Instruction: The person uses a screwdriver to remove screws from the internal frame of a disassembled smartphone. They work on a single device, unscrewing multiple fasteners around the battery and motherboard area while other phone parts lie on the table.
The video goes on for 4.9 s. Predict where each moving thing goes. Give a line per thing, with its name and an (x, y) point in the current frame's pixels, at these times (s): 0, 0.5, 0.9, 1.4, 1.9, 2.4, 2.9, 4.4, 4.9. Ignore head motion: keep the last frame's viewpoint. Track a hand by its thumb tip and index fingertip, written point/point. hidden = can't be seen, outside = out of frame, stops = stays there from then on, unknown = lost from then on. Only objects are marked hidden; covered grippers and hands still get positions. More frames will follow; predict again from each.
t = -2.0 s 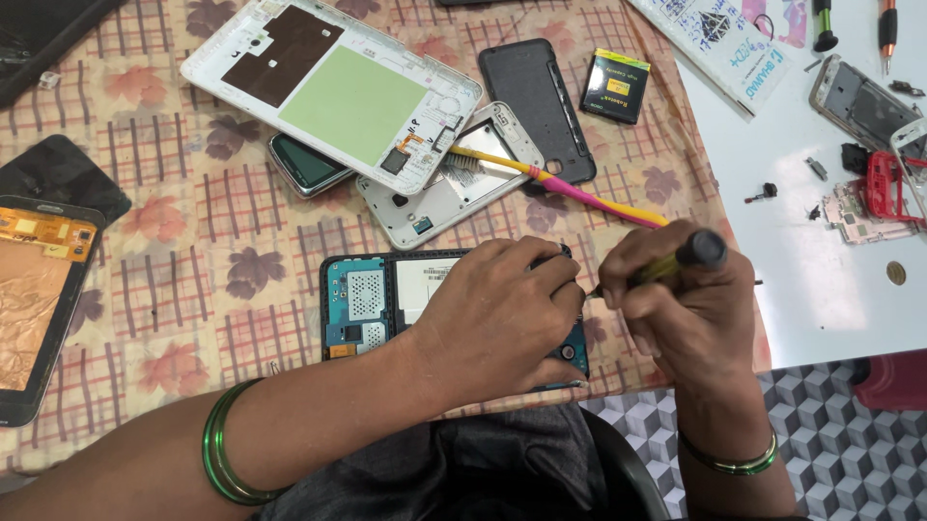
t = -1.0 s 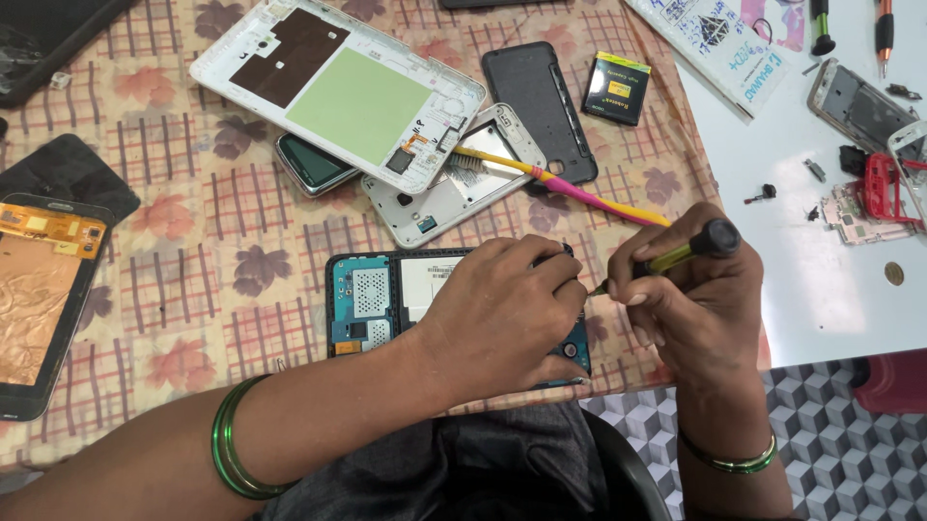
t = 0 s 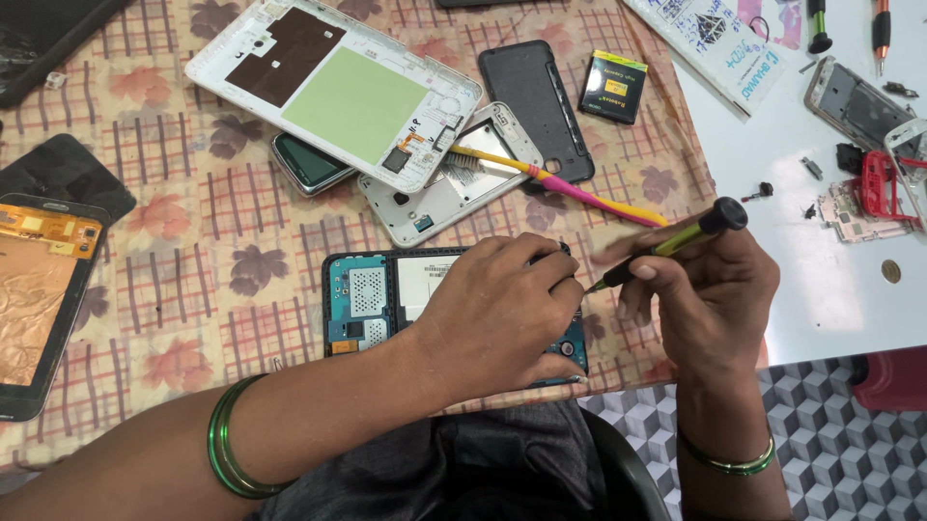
green and black screwdriver: (669, 247) (700, 275) (694, 285) (661, 274) (620, 281) (666, 269) (637, 254) (650, 268) (715, 269)
left hand: (566, 382)/(556, 298) (564, 382)/(550, 301) (565, 383)/(548, 304) (563, 389)/(559, 285) (643, 343)/(611, 241) (682, 291)/(715, 254) (662, 256)/(687, 236) (654, 299)/(667, 238) (623, 262)/(627, 218)
right hand: (644, 253)/(647, 242) (689, 267)/(693, 262) (677, 274)/(680, 268) (644, 288)/(632, 280) (602, 292)/(623, 278) (636, 294)/(639, 291) (605, 286)/(604, 275) (627, 284)/(635, 256) (673, 268)/(682, 263)

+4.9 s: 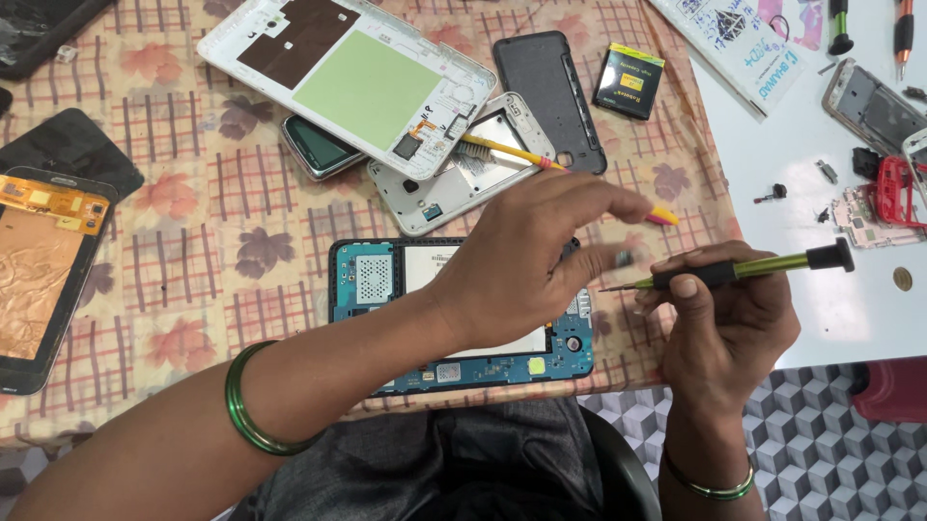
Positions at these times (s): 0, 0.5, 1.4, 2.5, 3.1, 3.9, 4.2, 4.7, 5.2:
green and black screwdriver: (729, 272) (752, 314) (710, 321) (682, 270) (677, 278) (694, 281) (682, 293) (709, 273) (697, 273)
left hand: (636, 261)/(642, 216) (568, 374)/(568, 262) (568, 373)/(562, 324) (564, 371)/(561, 318) (563, 370)/(558, 317) (564, 371)/(555, 318) stops
right hand: (685, 269)/(695, 265) (707, 310)/(726, 298) (655, 308)/(677, 301) (645, 284)/(633, 261) (653, 282)/(638, 264) (665, 284)/(674, 248) (657, 284)/(680, 262) (728, 265)/(698, 262) (717, 270)/(683, 267)

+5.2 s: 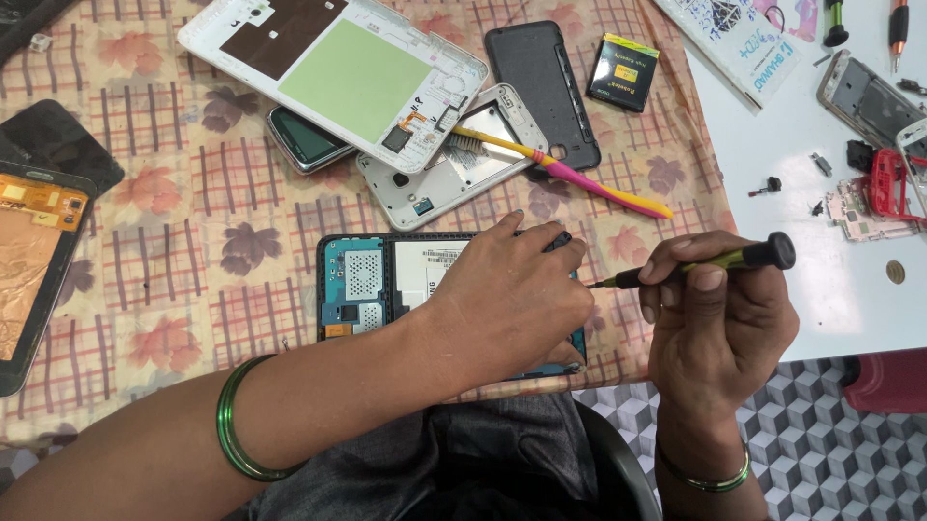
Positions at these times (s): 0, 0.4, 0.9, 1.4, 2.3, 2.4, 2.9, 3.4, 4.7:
green and black screwdriver: (695, 268) (680, 257) (681, 224) (724, 251) (694, 250) (697, 254) (726, 271) (718, 299) (680, 271)
left hand: (559, 365)/(546, 311) (581, 352)/(558, 291) (697, 230)/(741, 194) (758, 272)/(811, 249) (702, 288)/(734, 174) (666, 281)/(693, 180) (570, 338)/(594, 199) (534, 310)/(565, 221) (637, 321)/(615, 226)
right hand: (715, 265)/(681, 262) (677, 256)/(655, 248) (675, 255)/(653, 254) (676, 261)/(681, 242) (657, 259)/(657, 264) (668, 262)/(660, 247) (711, 270)/(695, 253) (707, 299)/(690, 283) (637, 282)/(645, 285)

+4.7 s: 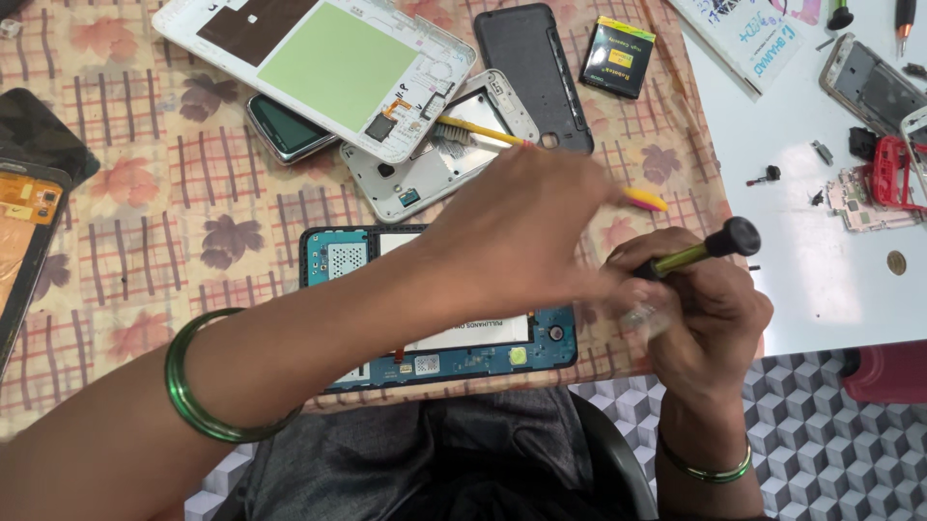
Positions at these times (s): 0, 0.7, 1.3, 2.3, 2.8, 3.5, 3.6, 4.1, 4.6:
green and black screwdriver: (674, 262) (685, 265) (671, 244) (702, 281) (724, 274) (755, 320) (754, 327) stops
opened tablet with blue circuit board and white battery: (437, 304) (437, 304) (437, 304) (437, 304) (437, 304) (445, 302) (445, 303) (455, 298) (461, 294)
left hand: (630, 313)/(608, 216) (696, 278)/(709, 252) (691, 270)/(705, 233) (710, 293)/(793, 280) (677, 247)/(703, 213) (477, 382)/(579, 225) (480, 382)/(579, 228) (487, 380)/(580, 211) (510, 355)/(568, 187)
right hand: (630, 273)/(639, 276) (629, 281)/(643, 260) (614, 285)/(635, 240) (635, 285)/(667, 251) (659, 283)/(689, 261) (720, 321)/(720, 313) (714, 327)/(719, 316) (708, 331)/(716, 323) (703, 321)/(718, 318)

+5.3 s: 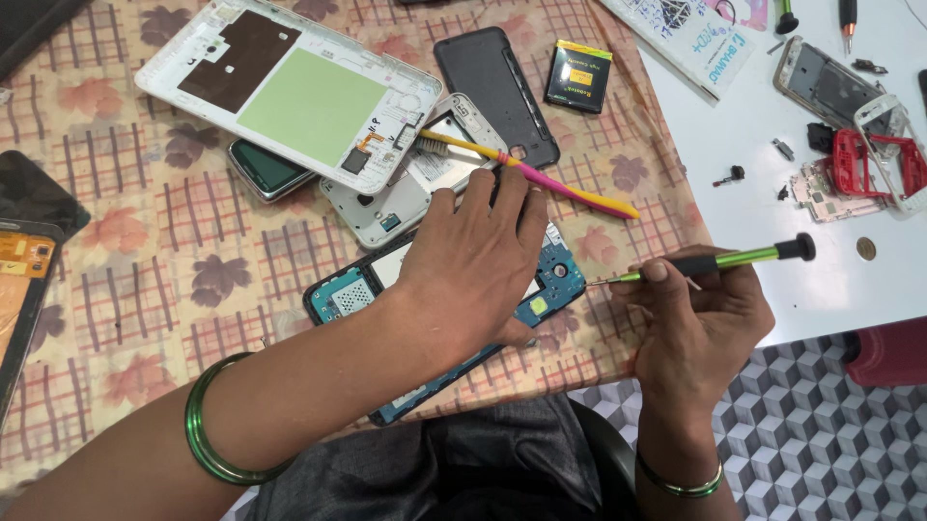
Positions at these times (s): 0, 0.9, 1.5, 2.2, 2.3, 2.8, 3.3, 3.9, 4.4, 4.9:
green and black screwdriver: (704, 263) (699, 257) (692, 262) (680, 275) (679, 278) (667, 287) (672, 293) (683, 349) (678, 359) (671, 361)
left hand: (512, 347)/(525, 187) (508, 344)/(534, 291) (506, 358)/(533, 299) (505, 355)/(532, 297) (506, 356)/(531, 296) (509, 351)/(529, 296) (506, 355)/(527, 292) (512, 333)/(515, 301) (500, 354)/(528, 305) (514, 330)/(511, 311)
right hand: (656, 252)/(670, 252) (646, 246)/(673, 244) (630, 250)/(660, 252) (609, 258)/(651, 255) (607, 260)/(647, 256) (598, 266)/(638, 252) (609, 266)/(643, 253) (645, 313)/(668, 305) (634, 322)/(658, 314) (630, 320)/(648, 312)

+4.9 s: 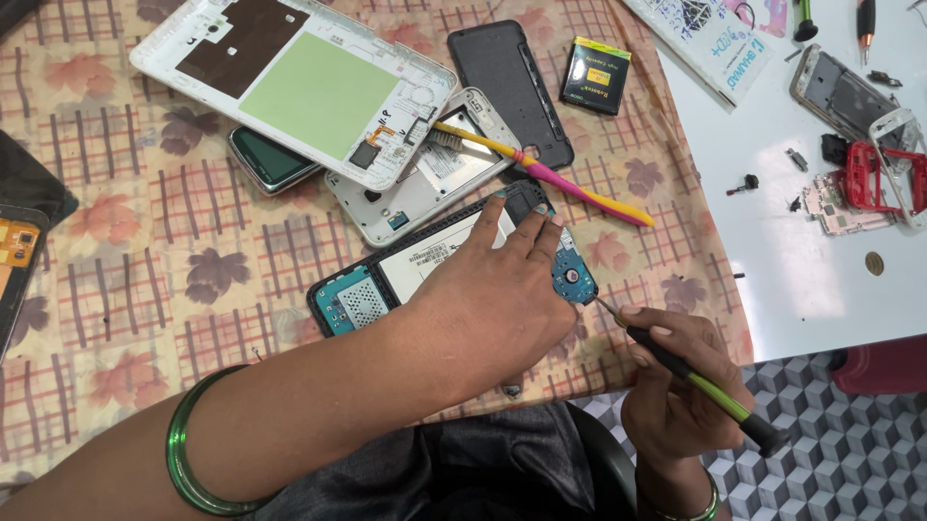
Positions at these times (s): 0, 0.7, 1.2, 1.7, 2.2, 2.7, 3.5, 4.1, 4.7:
green and black screwdriver: (687, 373) (705, 380) (686, 385) (671, 393) (650, 415) (563, 442) (534, 458) (444, 464) (478, 447)
opened tablet with blue circuit board and white battery: (452, 301) (453, 301) (449, 296) (450, 299) (451, 296) (457, 292) (474, 311) (475, 306) (489, 282)
left hand: (524, 336)/(521, 316) (509, 372)/(556, 311) (491, 348)/(573, 276) (491, 345)/(571, 282) (473, 341)/(580, 265) (477, 270)/(475, 194) (485, 234)/(473, 205) (470, 212)/(469, 195) (471, 204)/(472, 173)
right hand: (645, 329)/(665, 322) (667, 339)/(695, 343) (646, 348)/(674, 347) (631, 350)/(657, 352) (622, 374)/(644, 382) (540, 409)/(566, 421) (515, 422)/(533, 434) (431, 455)/(441, 481) (464, 417)/(467, 425)

